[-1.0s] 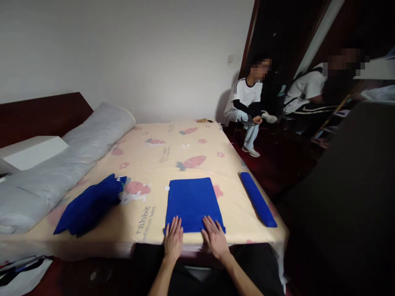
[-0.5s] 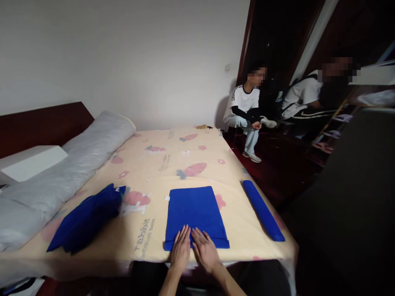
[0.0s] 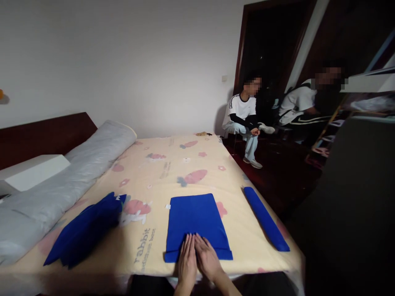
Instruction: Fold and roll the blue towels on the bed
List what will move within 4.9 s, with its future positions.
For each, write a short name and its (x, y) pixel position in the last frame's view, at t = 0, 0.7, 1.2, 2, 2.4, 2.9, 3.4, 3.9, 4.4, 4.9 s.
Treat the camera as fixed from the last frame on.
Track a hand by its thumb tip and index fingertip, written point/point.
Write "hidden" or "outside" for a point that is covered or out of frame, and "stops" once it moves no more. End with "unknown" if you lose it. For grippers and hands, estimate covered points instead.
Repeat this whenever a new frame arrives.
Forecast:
left hand: (190, 252)/(193, 238) (188, 265)/(195, 251) (169, 262)/(176, 250) (167, 248)/(170, 248) (185, 248)/(194, 241) (181, 241)/(184, 235) (176, 241)/(177, 233) (181, 241)/(182, 230) (188, 238)/(188, 227) (191, 234)/(194, 224)
right hand: (200, 252)/(192, 237) (213, 269)/(202, 254) (229, 263)/(218, 251) (226, 242)/(224, 242) (207, 249)/(200, 243) (215, 243)/(210, 233) (213, 239)/(212, 227) (207, 236)/(207, 227) (200, 234)/(199, 225) (195, 234)/(190, 224)

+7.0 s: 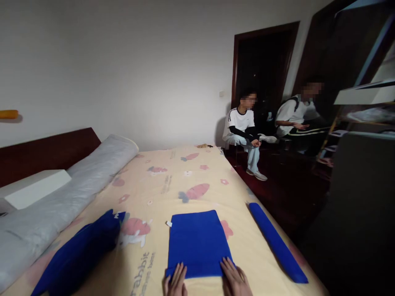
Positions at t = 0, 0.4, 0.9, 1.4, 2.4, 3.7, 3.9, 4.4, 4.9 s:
blue towel with white tag: (198, 243) (197, 243) (198, 258) (199, 254) (198, 252) (198, 249) (196, 251) (199, 252) (197, 247)
right hand: (225, 281)/(216, 263) (228, 272)/(221, 260) outside/(228, 281) (236, 282)/(234, 278) (208, 279)/(202, 274) (203, 266)/(199, 254) (223, 255)/(222, 244) (221, 293)/(211, 273) (224, 270)/(215, 262)

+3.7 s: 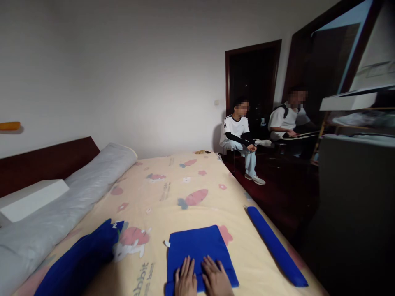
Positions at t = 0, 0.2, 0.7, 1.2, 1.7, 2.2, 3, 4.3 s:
blue towel with white tag: (199, 256) (197, 258) (199, 259) (198, 254) (198, 258) (198, 265) stops
left hand: (190, 275)/(193, 259) (167, 271)/(167, 258) outside/(191, 285) (174, 289)/(181, 274) (166, 295)/(175, 281) (170, 292)/(175, 275) (192, 281)/(195, 269) (170, 269)/(172, 258)
right hand: (204, 273)/(200, 261) (223, 261)/(222, 250) outside/(212, 281) (225, 276)/(216, 269) (229, 282)/(221, 275) (226, 280)/(219, 266) (203, 278)/(198, 267) (222, 254)/(222, 244)

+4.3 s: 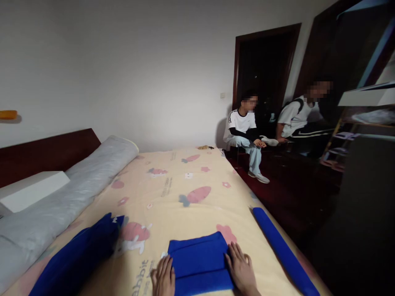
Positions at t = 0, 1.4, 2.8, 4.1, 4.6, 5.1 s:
left hand: (169, 269)/(172, 257) outside/(186, 277) (187, 282)/(189, 267) (181, 267)/(179, 254) (183, 271)/(183, 256) outside/(184, 274)
right hand: (224, 257)/(224, 246) (230, 290)/(220, 270) (212, 278)/(206, 264) (207, 261)/(208, 250) (214, 273)/(208, 255) (230, 287)/(221, 268)

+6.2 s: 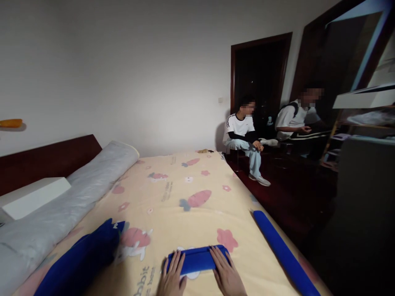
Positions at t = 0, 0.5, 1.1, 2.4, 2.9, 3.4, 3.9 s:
blue towel with white tag: (197, 260) (197, 258) (197, 272) (196, 269) (209, 280) (220, 293) (257, 266)
left hand: (180, 275)/(184, 254) (175, 272)/(178, 251) (179, 277)/(183, 260) (171, 281)/(174, 262) outside/(200, 279) outside/(208, 286) outside/(217, 291)
right hand: (214, 268)/(210, 250) (225, 261)/(214, 243) (215, 270)/(208, 251) (224, 263)/(213, 251) (215, 260)/(203, 252) (224, 278)/(213, 273) (256, 227)/(247, 223)

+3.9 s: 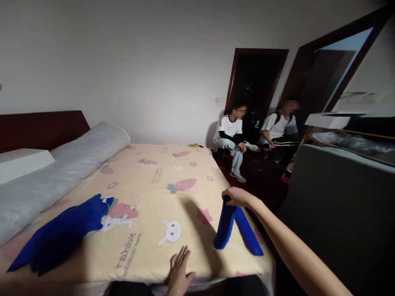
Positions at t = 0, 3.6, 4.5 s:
blue towel with white tag: (225, 223) (232, 218) (232, 218)
blue towel: hidden (153, 194) (190, 237)
left hand: (188, 275)/(191, 251) (146, 190)/(145, 194) (185, 235)/(185, 230)
right hand: (229, 202)/(223, 199) (205, 234)/(200, 231) (200, 217)/(199, 224)

